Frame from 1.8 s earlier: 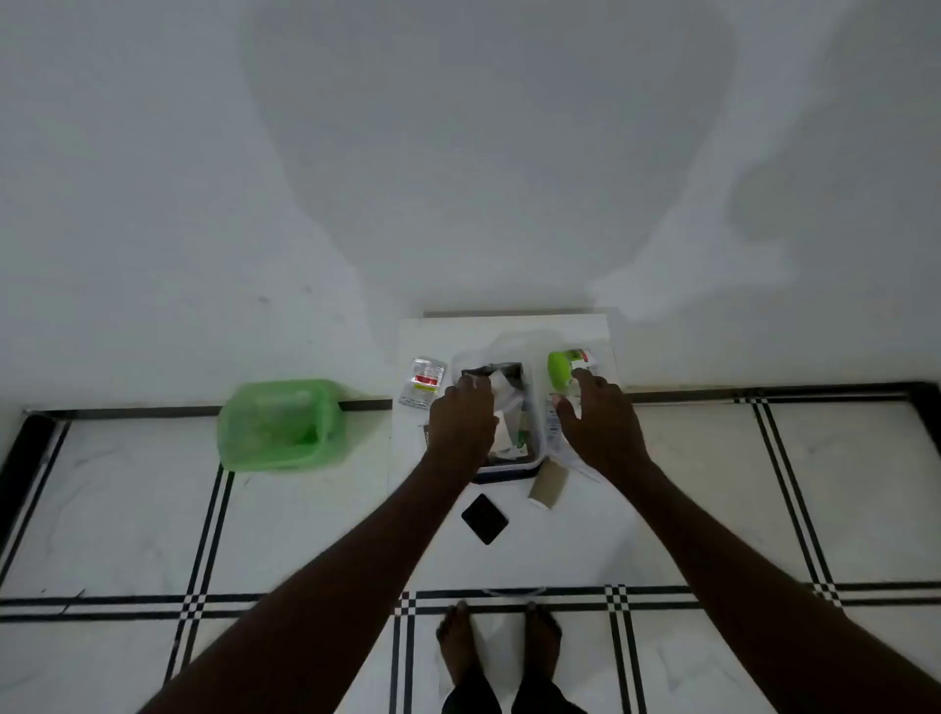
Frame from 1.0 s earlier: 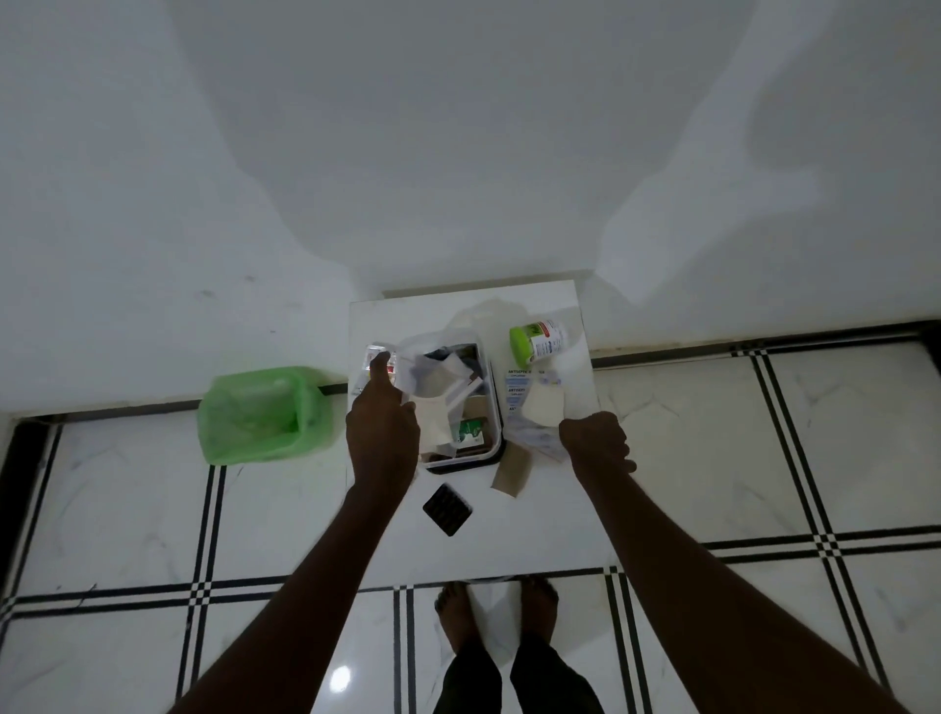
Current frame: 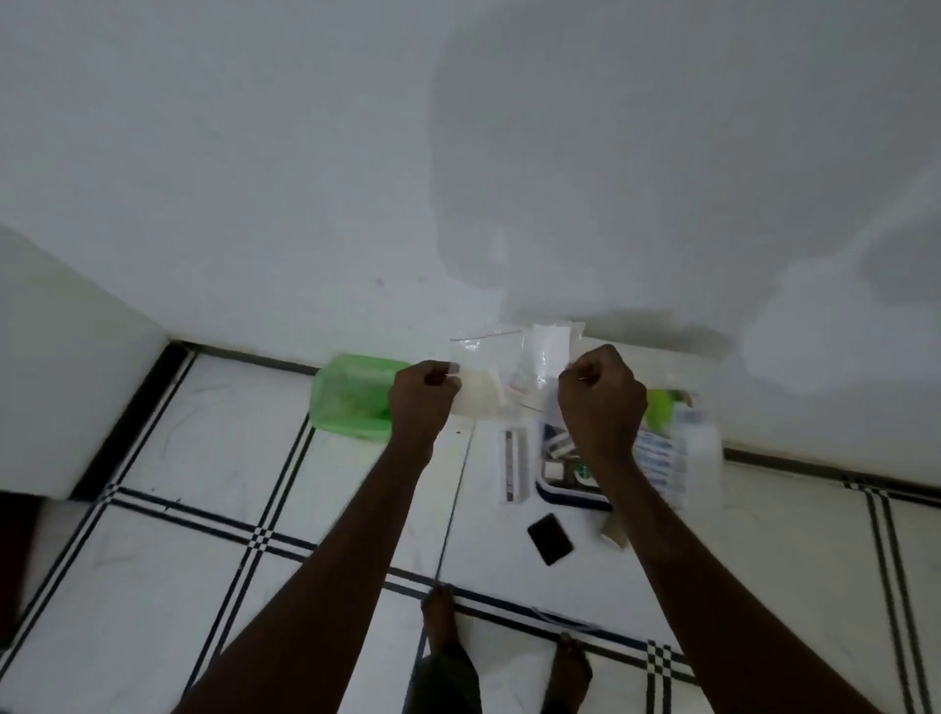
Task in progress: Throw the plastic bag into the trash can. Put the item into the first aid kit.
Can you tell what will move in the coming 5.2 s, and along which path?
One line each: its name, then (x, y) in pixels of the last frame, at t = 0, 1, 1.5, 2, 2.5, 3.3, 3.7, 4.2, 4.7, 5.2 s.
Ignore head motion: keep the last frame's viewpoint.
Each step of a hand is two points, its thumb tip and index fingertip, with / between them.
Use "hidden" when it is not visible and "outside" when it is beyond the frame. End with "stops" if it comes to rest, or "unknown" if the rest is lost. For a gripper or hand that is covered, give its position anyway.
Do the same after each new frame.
clear plastic bag: (488, 375) (361, 403) (368, 406) (375, 409) stops
tan bandage roll: (615, 530) (615, 530) (615, 530) (615, 530) (616, 521) (568, 445) (561, 445) (572, 446) (587, 445) (587, 445)
black blister pack: (550, 539) (550, 539) (550, 539) (550, 539) (550, 539) (551, 549) (520, 461) (552, 427) (583, 395) (583, 395)
bottle with green cap: (670, 409) (670, 409) (670, 409) (670, 409) (670, 409) (670, 409) (670, 409) (670, 409) (670, 409) (671, 382)
white and red ointment box: (513, 464) (513, 464) (513, 464) (513, 464) (513, 464) (513, 464) (513, 464) (513, 464) (513, 464) (520, 486)
left hand: (453, 384)/(456, 368) (337, 397)/(332, 397) (318, 349)/(335, 354) (468, 332)/(508, 346) (605, 461)/(610, 457) (546, 555)/(544, 531) (509, 463)/(513, 459) (565, 375)/(565, 376) (567, 385)/(576, 379) (549, 406)/(557, 384)
right hand: (579, 372)/(578, 371) (368, 400)/(371, 403) (367, 348)/(367, 352) (566, 343)/(551, 345) (603, 546)/(637, 502) (557, 454)/(582, 434) (573, 466)/(573, 438) (590, 461)/(595, 441) (646, 447)/(639, 414) (674, 410)/(680, 367)

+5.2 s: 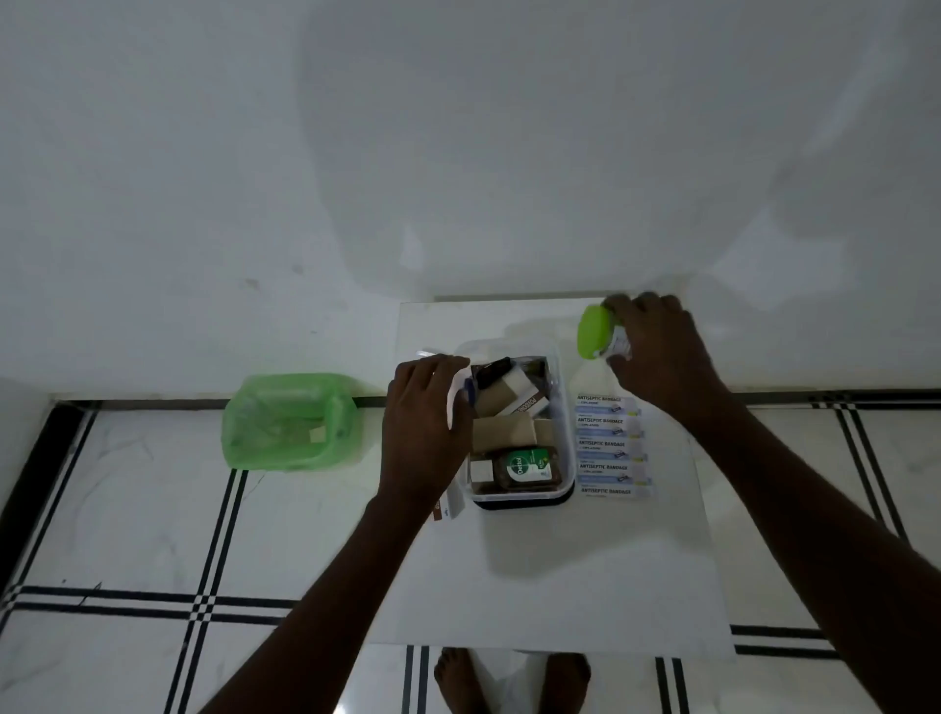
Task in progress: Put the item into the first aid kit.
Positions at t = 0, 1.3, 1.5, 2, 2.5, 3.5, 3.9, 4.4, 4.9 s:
bottle with green cap: (610, 333) (509, 388) (511, 386) (486, 383) stops
white and red ointment box: (445, 501) (560, 399) (555, 395) (544, 379) (546, 385) (549, 400) hidden hidden hidden
silver pill strip with red label: (420, 378) (420, 378) (420, 378) (420, 378) (424, 379) (520, 441) (516, 439) hidden hidden
sheet of antiseptic bandages: (612, 446) (612, 446) (612, 446) (612, 446) (612, 446) (603, 443) (588, 367) (512, 419) (521, 422)
left hand: (456, 393)/(464, 362) (509, 410)/(499, 373) (485, 409)/(491, 375) (461, 397)/(463, 361) (433, 407)/(407, 382) (491, 424)/(476, 406) (471, 375)/(473, 364) (479, 405)/(454, 367) (456, 409)/(463, 386)
right hand: (617, 366)/(615, 312) (558, 381)/(571, 357) (547, 380)/(562, 361) (536, 419)/(548, 360) (443, 402)/(471, 346) (619, 451)/(648, 430) (610, 360)/(616, 335) (531, 403)/(546, 379) (575, 446)/(581, 443)

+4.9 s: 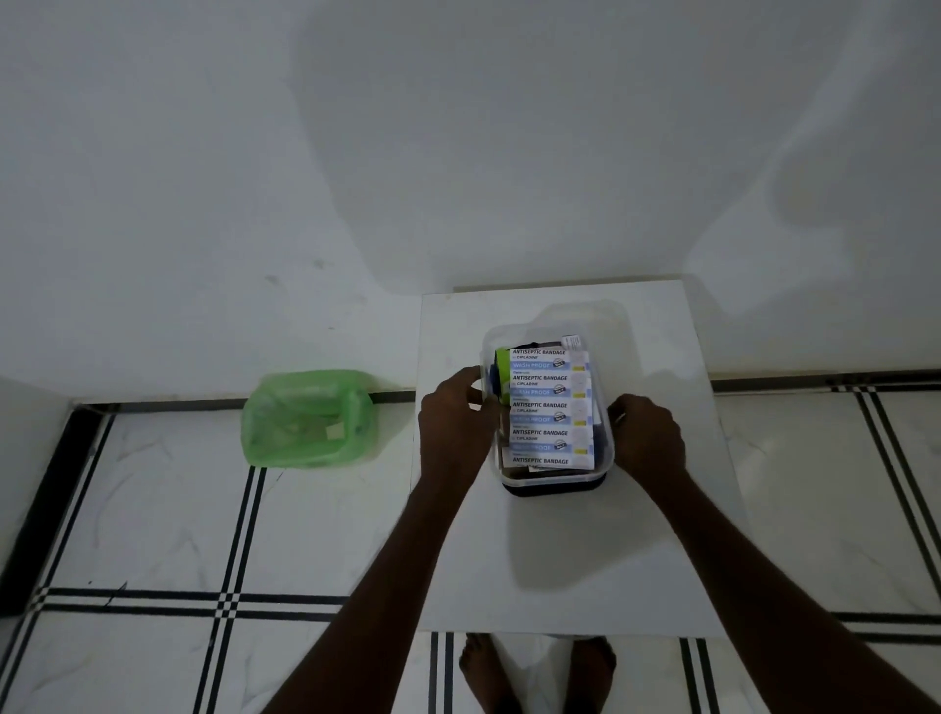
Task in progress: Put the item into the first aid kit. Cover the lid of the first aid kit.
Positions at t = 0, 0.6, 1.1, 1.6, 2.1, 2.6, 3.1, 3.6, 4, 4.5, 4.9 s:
black lid with first aid label: (562, 484) (654, 377) (562, 390) (554, 391) (553, 387) (552, 387) (555, 383) (553, 386) (556, 387) (554, 388) (564, 389)
clear plastic first aid box: (547, 409) (553, 401) (507, 433) (551, 406) (553, 400) (553, 400) (556, 394) (554, 395) (556, 394) (554, 396) (565, 397)
left hand: (488, 395)/(493, 372) (504, 391)/(502, 370) (472, 395)/(486, 384) (500, 386)/(491, 356) (512, 419)/(496, 413) (518, 446)/(500, 438) (497, 363)/(489, 360) (497, 303)/(514, 332) (500, 301)/(513, 325) (509, 375)/(514, 373) (527, 371)/(526, 364)
right hand: (605, 430)/(610, 427) (642, 370)/(650, 344) (548, 396)/(550, 372) (603, 381)/(609, 382) (593, 416)/(609, 427) (592, 429)/(605, 446) (594, 339)/(593, 357) (589, 293)/(581, 327) (590, 294)/(585, 327) (594, 367)/(584, 396) (598, 362)/(602, 365)

